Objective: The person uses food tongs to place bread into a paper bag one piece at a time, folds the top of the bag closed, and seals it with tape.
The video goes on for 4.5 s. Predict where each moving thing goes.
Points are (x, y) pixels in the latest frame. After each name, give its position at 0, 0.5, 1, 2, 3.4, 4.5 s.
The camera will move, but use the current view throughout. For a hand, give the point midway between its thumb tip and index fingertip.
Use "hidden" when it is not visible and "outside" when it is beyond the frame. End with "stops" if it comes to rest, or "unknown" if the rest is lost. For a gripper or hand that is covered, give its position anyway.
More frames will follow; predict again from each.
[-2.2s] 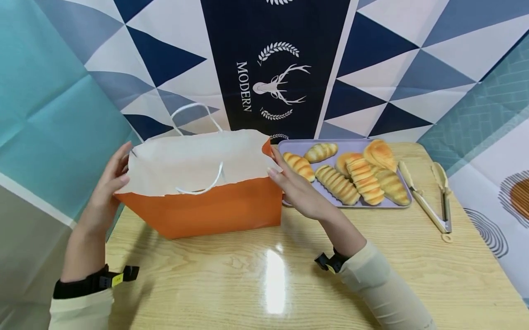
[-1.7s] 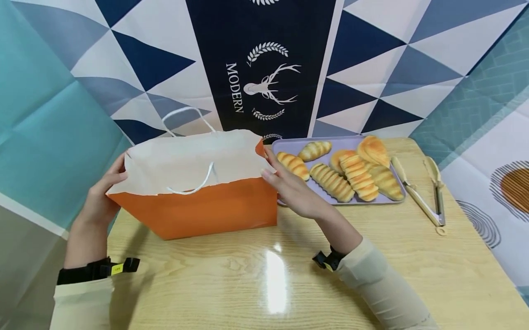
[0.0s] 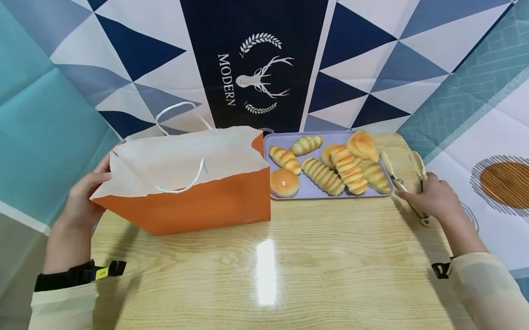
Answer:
cream food tongs: (410, 184) (410, 184) (410, 184) (425, 168) (368, 176) (363, 176)
right hand: (421, 184) (426, 182) (419, 194) (436, 181) (384, 184) (383, 179)

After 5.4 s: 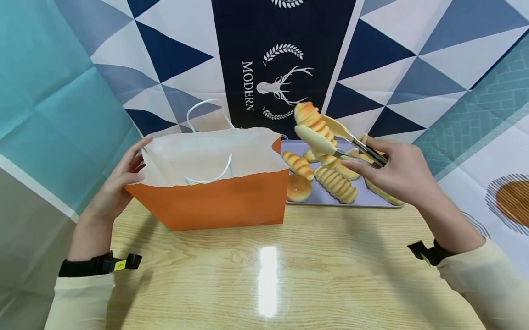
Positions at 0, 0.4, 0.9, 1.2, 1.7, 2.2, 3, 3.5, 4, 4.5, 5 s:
cream food tongs: (346, 148) (316, 138) (283, 137) (274, 141) (265, 148) (268, 151) (340, 150) (362, 178) (367, 195) (366, 203) (364, 203)
orange-striped ridged bread: (318, 131) (285, 121) (250, 124) (241, 129) (235, 141) hidden hidden hidden hidden hidden hidden
right hand: (363, 151) (331, 143) (300, 141) (289, 143) (282, 151) (285, 155) (356, 155) (377, 188) (383, 203) (381, 209) (379, 209)

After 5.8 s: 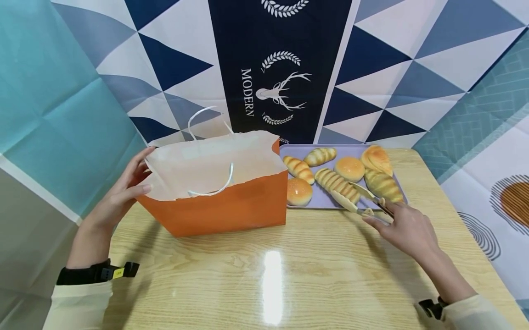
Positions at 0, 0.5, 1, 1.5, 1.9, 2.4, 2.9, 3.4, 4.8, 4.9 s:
cream food tongs: (367, 204) (367, 196) (360, 175) (355, 155) (338, 151) (303, 150) (285, 156) (281, 157) (375, 163) (382, 167)
pale ridged long bread: (338, 186) (334, 172) (324, 151) (311, 128) (287, 121) (246, 124) (231, 135) (230, 150) hidden hidden
right hand: (383, 210) (383, 204) (376, 190) (370, 167) (351, 156) (315, 157) (299, 159) (295, 161) (387, 171) (394, 175)

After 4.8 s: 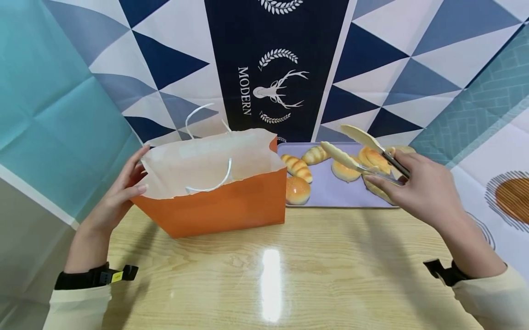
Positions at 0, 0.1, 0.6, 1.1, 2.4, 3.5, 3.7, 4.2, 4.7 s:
cream food tongs: (374, 161) (380, 165) (399, 187) (405, 194) (401, 195) (397, 170) (395, 164) (373, 148) (339, 141)
yellow croissant: (378, 188) (378, 188) (378, 188) (378, 188) (381, 182) (370, 155) (363, 146) (334, 128) (295, 125)
right hand: (385, 169) (392, 174) (413, 192) (420, 202) (416, 201) (411, 178) (408, 170) (388, 154) (351, 149)

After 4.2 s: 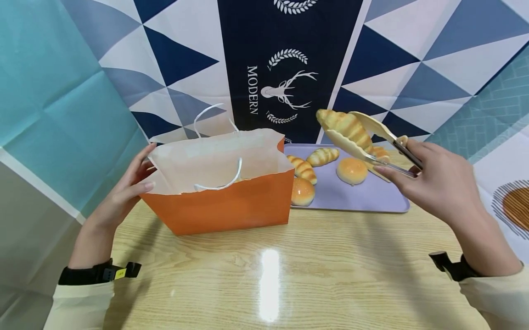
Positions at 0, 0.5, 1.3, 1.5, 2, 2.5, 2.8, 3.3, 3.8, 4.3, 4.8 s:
cream food tongs: (383, 151) (349, 143) (288, 147) (279, 149) (266, 155) (288, 149) (328, 142) (397, 150) (417, 168) (414, 180) (405, 182)
yellow croissant: (345, 129) (307, 125) (249, 137) (241, 140) (234, 150) (266, 168) stops
right hand: (398, 158) (361, 151) (303, 153) (293, 154) (282, 158) (303, 151) (341, 148) (409, 155) (429, 173) (428, 182) (417, 184)

